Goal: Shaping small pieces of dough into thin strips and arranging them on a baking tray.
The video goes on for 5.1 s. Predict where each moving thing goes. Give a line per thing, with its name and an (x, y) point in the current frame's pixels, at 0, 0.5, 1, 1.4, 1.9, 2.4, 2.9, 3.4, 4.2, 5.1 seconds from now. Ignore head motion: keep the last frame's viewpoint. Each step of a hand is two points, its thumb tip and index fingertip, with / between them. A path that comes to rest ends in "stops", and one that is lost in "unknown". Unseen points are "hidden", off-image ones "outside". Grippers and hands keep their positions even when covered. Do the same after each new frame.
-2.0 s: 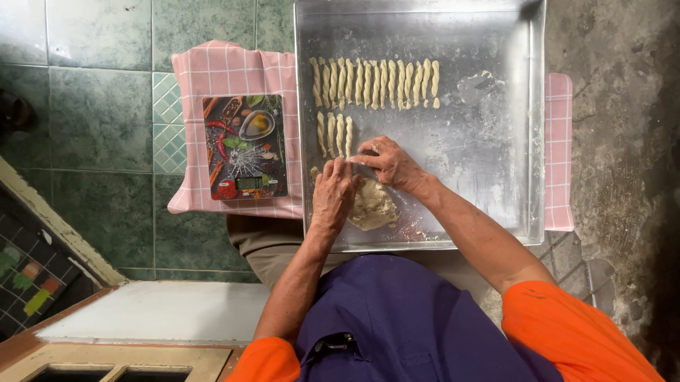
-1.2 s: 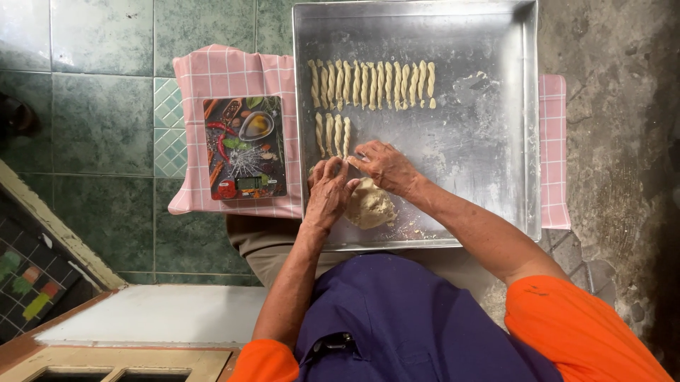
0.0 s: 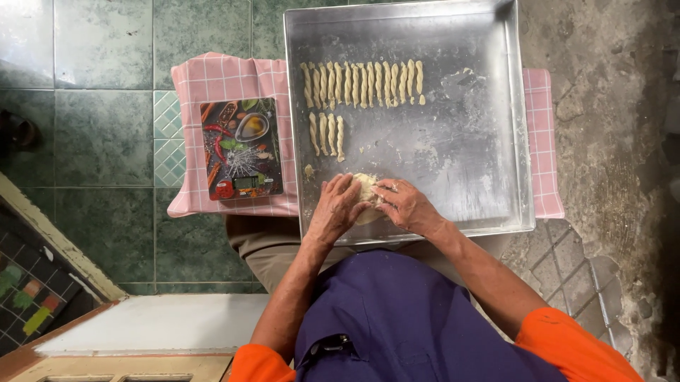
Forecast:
small dough piece: hidden hidden hidden (390, 209) (381, 207) (274, 162) (244, 142) (244, 142) (244, 142) (280, 155)
left hand: (370, 206)/(362, 185) (374, 207)/(375, 188) (374, 205)/(375, 187) (389, 221)/(387, 195) (380, 210)/(380, 196) (275, 164)/(276, 161) (227, 157)/(227, 144) (283, 204)/(285, 194) (380, 222)/(380, 212) (285, 161)/(288, 161)
right hand: (379, 206)/(375, 193) (384, 197)/(382, 195) (388, 212)/(389, 209) (389, 211)/(386, 201) (380, 205)/(381, 199) (385, 194)/(381, 200) (388, 201)/(390, 199) (388, 211)/(387, 208) (377, 212)/(380, 207) (379, 202)/(379, 203)

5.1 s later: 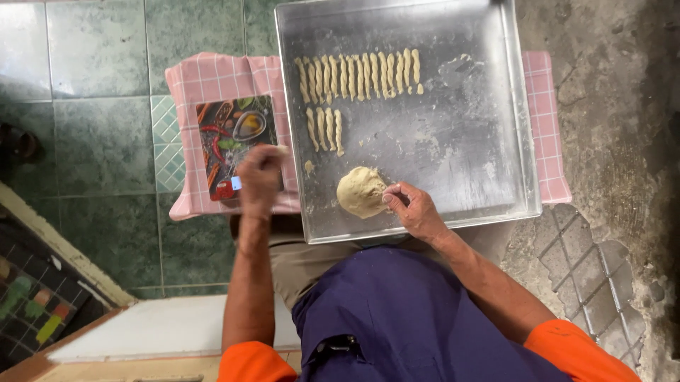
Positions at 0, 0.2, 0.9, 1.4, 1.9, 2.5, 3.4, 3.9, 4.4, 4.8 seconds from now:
small dough piece: (280, 151) (354, 191) (334, 181) (246, 141) (251, 140) (251, 140) (261, 140) (378, 203) (381, 213) (386, 212)
left hand: (286, 157)/(289, 156) (351, 192)/(354, 190) (331, 180)/(333, 181) (243, 133)/(244, 138) (185, 173)/(185, 149) (179, 185)/(179, 162) (267, 144)/(264, 146) (380, 210)/(372, 205) (376, 210)/(377, 222) (373, 214)/(382, 218)
right hand: (382, 194)/(382, 194) (373, 203)/(374, 188) (380, 194)/(375, 194) (393, 190)/(389, 191) (394, 188)/(389, 189) (396, 187)/(391, 188) (392, 187)/(388, 185) (379, 196)/(375, 194) (380, 214)/(381, 198) (386, 218)/(387, 209)

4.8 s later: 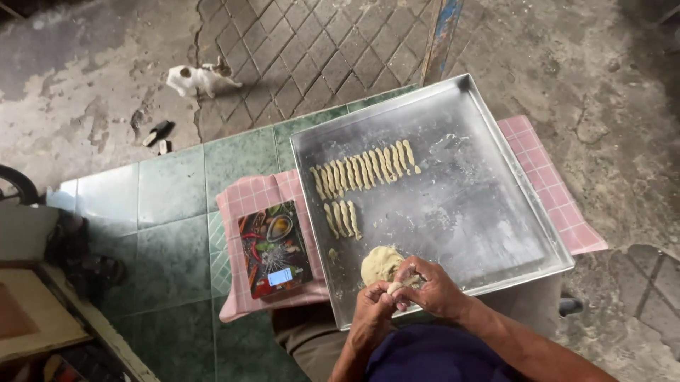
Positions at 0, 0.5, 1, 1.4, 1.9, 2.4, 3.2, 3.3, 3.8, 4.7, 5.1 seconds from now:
left hand: (385, 292)/(397, 295) (392, 286)/(388, 287) (391, 287)/(396, 282) (383, 280)/(388, 294) (387, 285)/(393, 295) (389, 283)/(392, 291) (392, 284)/(390, 276) (393, 285)/(397, 279) (390, 278)/(388, 271) (395, 280)/(394, 275) (399, 279)/(394, 270)
right hand: (395, 294)/(396, 285) (393, 290)/(390, 283) (394, 286)/(399, 281) (392, 289)/(392, 289) (392, 283)/(395, 280) (396, 287)/(397, 278) (396, 286)/(402, 274) (397, 284)/(403, 277) (393, 278)/(394, 280) (398, 273)/(394, 274) (394, 280)/(393, 278)

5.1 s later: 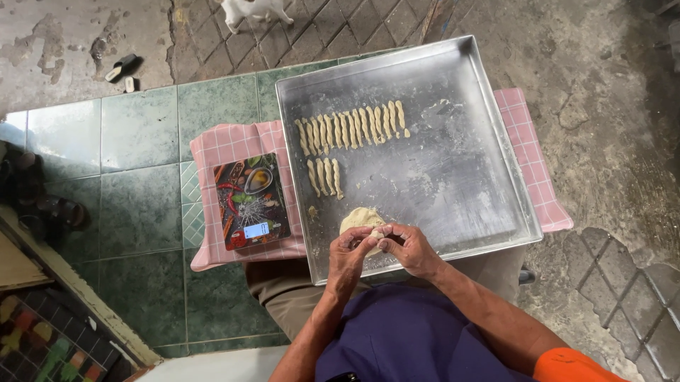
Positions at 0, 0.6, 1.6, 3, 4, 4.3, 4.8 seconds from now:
left hand: (379, 238)/(375, 229) (377, 239)/(377, 245) (365, 229)/(374, 235) (371, 232)/(373, 239) (372, 232)/(381, 247) (374, 234)/(371, 236) (373, 234)/(379, 246)
right hand: (374, 238)/(373, 237) (377, 231)/(378, 241) (370, 241)/(367, 229) (376, 228)/(379, 225) (381, 227)/(378, 231) (376, 235)/(374, 230) (379, 231)/(380, 221)

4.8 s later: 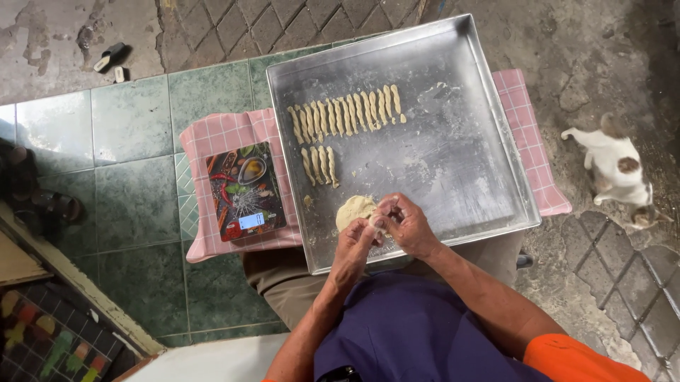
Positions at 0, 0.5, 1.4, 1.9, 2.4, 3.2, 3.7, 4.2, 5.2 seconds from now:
small dough piece: (377, 222) (375, 221) (412, 181) hidden hidden hidden hidden hidden hidden
left hand: (370, 221)/(377, 233) (369, 217)/(370, 221) (356, 213)/(355, 206) (373, 223)/(352, 199) (375, 227)/(351, 199) stops
right hand: (376, 218)/(377, 207) (373, 217)/(371, 216) (411, 181)/(406, 181) (377, 165)/(391, 142) (384, 142)/(391, 108) (395, 128)/(403, 101) (382, 177)/(396, 146) (390, 156)/(409, 128) (381, 197)/(402, 170)

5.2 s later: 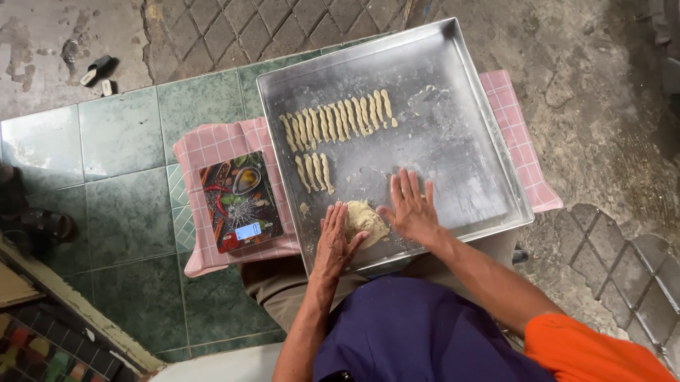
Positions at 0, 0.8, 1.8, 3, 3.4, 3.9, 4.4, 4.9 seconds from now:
right hand: (376, 205)/(394, 177) (377, 189)/(396, 160) (376, 195)/(389, 166) (387, 136)/(400, 110) (372, 199)/(380, 169) (375, 166)/(382, 137) (380, 151)/(385, 120) (381, 202)/(384, 170)

